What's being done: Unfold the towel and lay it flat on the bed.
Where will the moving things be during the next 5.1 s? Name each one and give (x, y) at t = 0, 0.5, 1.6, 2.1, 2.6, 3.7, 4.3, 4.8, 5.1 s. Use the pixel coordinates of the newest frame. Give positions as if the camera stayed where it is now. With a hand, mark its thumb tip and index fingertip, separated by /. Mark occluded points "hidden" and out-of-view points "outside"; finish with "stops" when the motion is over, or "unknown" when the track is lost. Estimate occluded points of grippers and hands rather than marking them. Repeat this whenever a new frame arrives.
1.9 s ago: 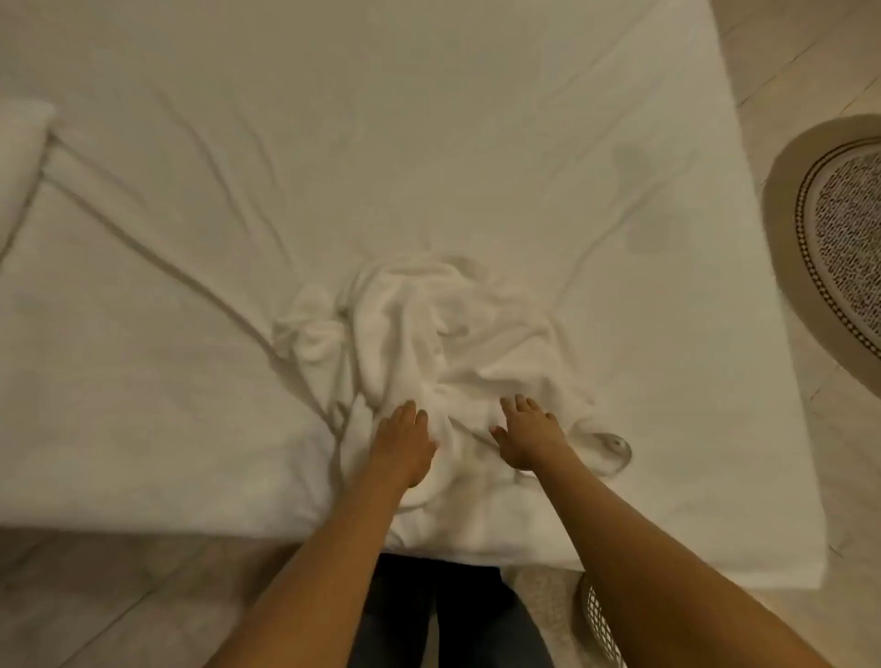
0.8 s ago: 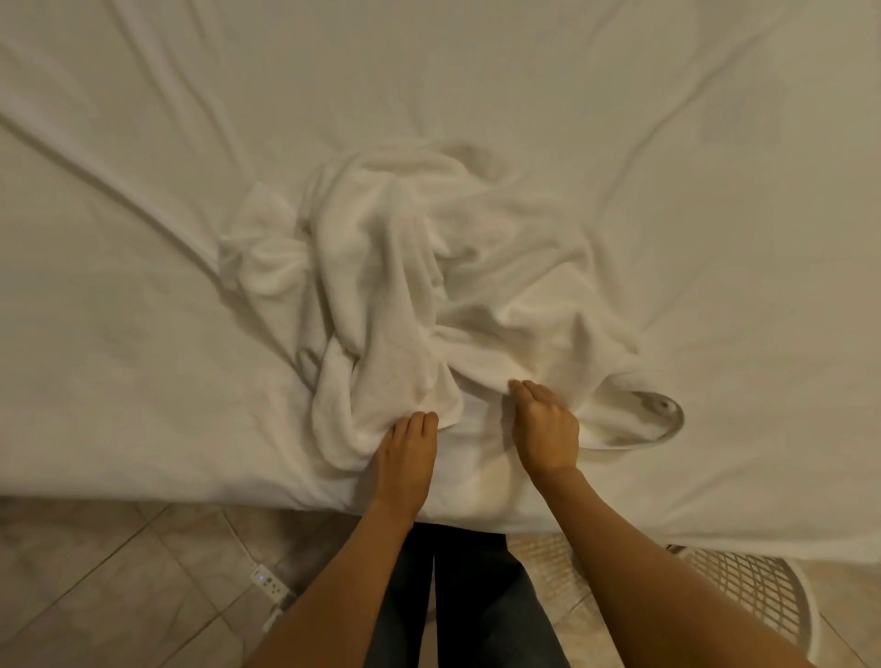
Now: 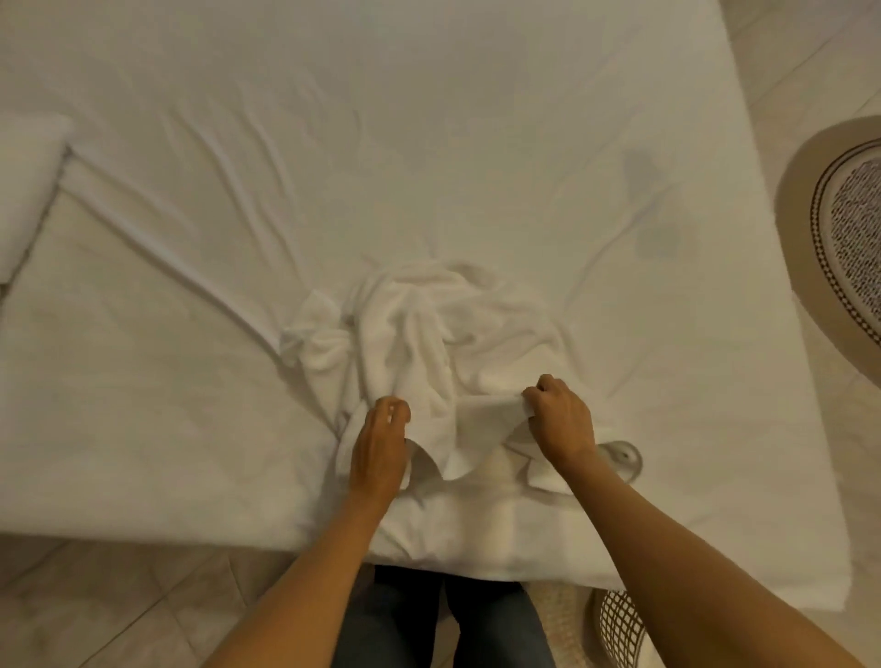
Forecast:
white towel: (447, 365) (471, 376) (436, 292) (439, 216) outside (416, 214) (411, 249) (419, 291) (420, 298)
left hand: (383, 455)/(404, 435) (355, 321)/(373, 314) (162, 156)/(147, 172) outside outside (248, 291)/(289, 257) (228, 367)/(259, 327) (235, 438)/(264, 402) (242, 447)/(269, 409)
right hand: (552, 424)/(540, 419) (612, 313)/(594, 312) (651, 157)/(662, 185) outside/(686, 9) outside (551, 301)/(525, 274) (571, 388)/(547, 349) (560, 461)/(543, 419) (549, 473)/(533, 429)

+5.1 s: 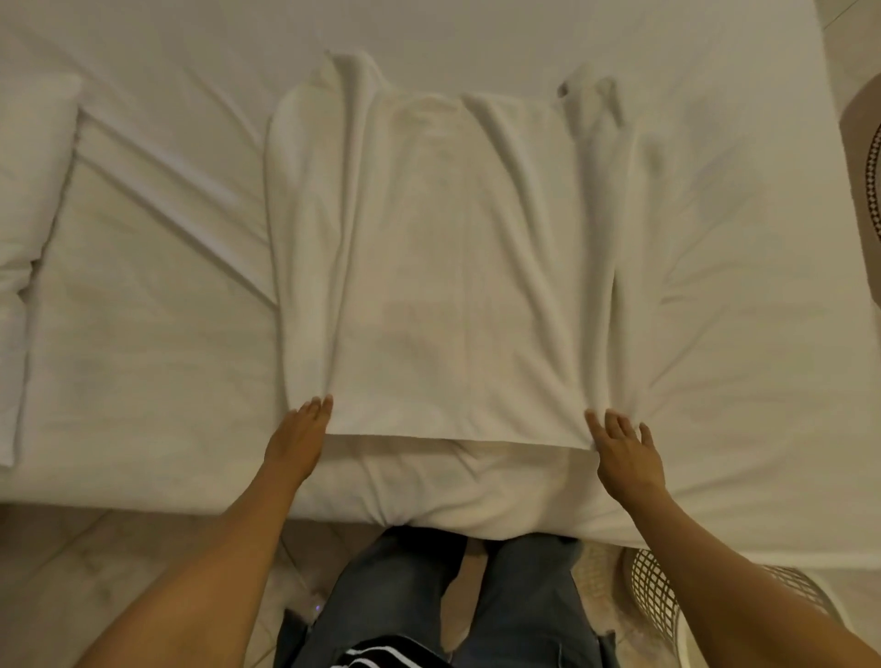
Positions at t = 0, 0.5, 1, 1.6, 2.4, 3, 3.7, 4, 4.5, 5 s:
white towel: (458, 264) (460, 265) (457, 278) (457, 278) (457, 278) (457, 278) (503, 273) (504, 267) (499, 273) (486, 269)
left hand: (301, 426)/(323, 386) (378, 428)/(374, 394) (398, 401)/(390, 372) (479, 283)/(474, 253) (613, 192)/(607, 159) (632, 144)/(636, 113) (638, 135)/(657, 118) (644, 116)/(661, 105) (626, 128)/(636, 125) (629, 107)/(635, 101)
right hand: (612, 449)/(593, 404) (553, 431)/(555, 396) (546, 402)/(555, 374) (596, 327)/(615, 302) (670, 268)/(684, 249) (644, 272)/(661, 259) (647, 265)/(660, 256) (646, 265)/(657, 258) (645, 263)/(659, 251) (661, 253)/(654, 260)

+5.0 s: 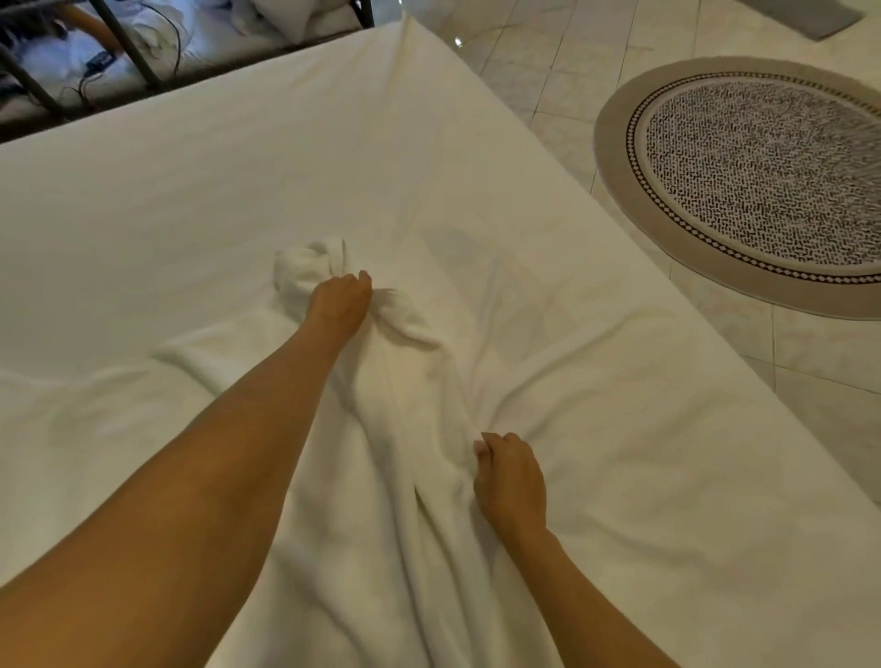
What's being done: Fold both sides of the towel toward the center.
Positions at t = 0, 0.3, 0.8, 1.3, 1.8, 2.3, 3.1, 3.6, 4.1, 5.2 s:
white towel: (317, 510) (317, 509) (450, 502) (491, 498) (482, 487) (371, 498) (371, 498) (371, 498) (360, 532) (375, 479)
left hand: (348, 288)/(356, 275) (358, 276)/(373, 268) (525, 251)/(533, 244) (611, 310)/(612, 266) (615, 334)/(601, 295) (545, 407)/(527, 363) outside outside outside outside
right hand: (480, 444)/(479, 450) (543, 445)/(537, 458) (809, 507)/(803, 490) (788, 505)/(811, 483) (746, 489)/(777, 461) (656, 502)/(680, 460) outside outside outside outside/(175, 654)

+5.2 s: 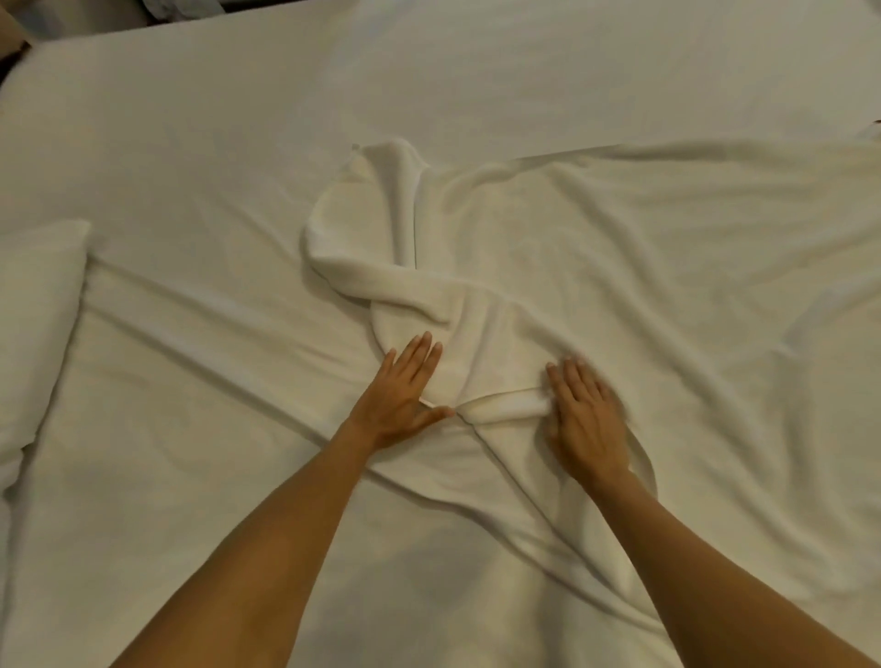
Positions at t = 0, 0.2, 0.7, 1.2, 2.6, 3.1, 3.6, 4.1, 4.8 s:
white towel: (633, 337) (627, 331) (619, 316) (622, 358) (554, 396) (519, 403) (519, 403) (430, 414) (462, 415)
left hand: (454, 405)/(432, 349) (410, 395)/(405, 349) (379, 395)/(392, 352) (287, 435)/(308, 379) (247, 587)/(248, 538) (247, 540)/(243, 491) (221, 433)/(219, 392) (241, 333)/(240, 300) (281, 279)/(282, 275)
right hand: (556, 406)/(556, 364) (525, 395)/(531, 352) (550, 376)/(544, 331) (483, 491)/(462, 445) (386, 625)/(400, 566) (398, 615)/(408, 555) (264, 585)/(282, 531) (170, 528)/(193, 517) (191, 499)/(197, 479)

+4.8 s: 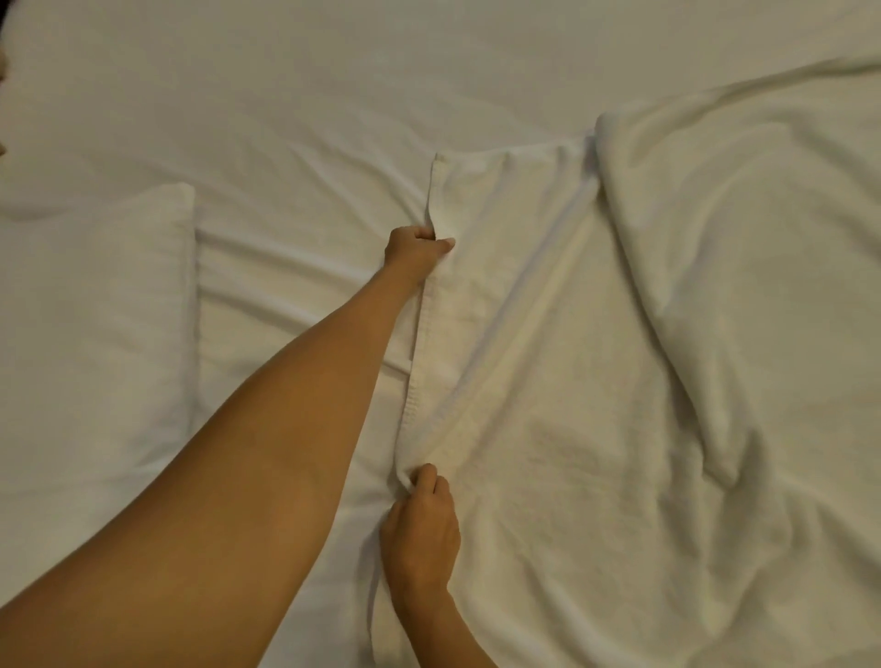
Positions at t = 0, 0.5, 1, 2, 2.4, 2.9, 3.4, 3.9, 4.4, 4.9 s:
white towel: (668, 386) (726, 386) (742, 389) outside outside outside outside outside outside outside
left hand: (454, 242)/(443, 238) (448, 223)/(465, 215) (421, 235)/(437, 237) (852, 74)/(880, 109) outside outside outside outside outside outside
right hand: (399, 509)/(404, 486) (472, 512)/(472, 481) (491, 543)/(488, 477) outside outside outside outside outside outside outside

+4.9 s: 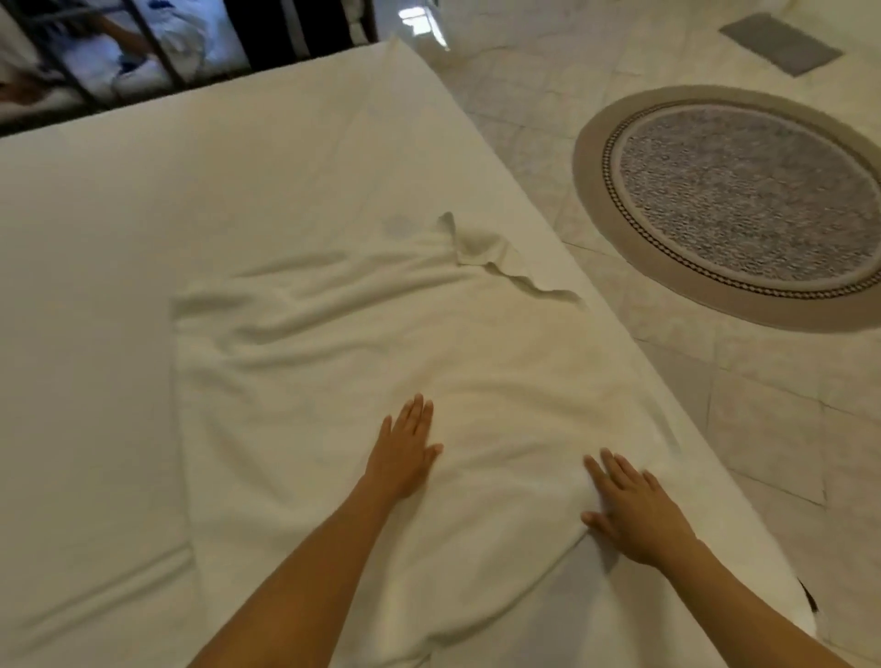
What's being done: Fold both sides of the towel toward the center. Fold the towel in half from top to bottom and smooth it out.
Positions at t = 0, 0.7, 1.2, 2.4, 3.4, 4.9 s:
white towel: (399, 427) (423, 415) (415, 418) (419, 422) (416, 421) (377, 322)
left hand: (439, 437)/(426, 398) (385, 638)/(335, 569) outside/(312, 608) outside/(323, 626) outside/(285, 611) (183, 263)/(177, 256)
right hand: (579, 508)/(590, 449) (614, 507)/(599, 461) (690, 509)/(659, 457) (653, 517)/(621, 467) (676, 492)/(627, 469) (487, 195)/(472, 167)

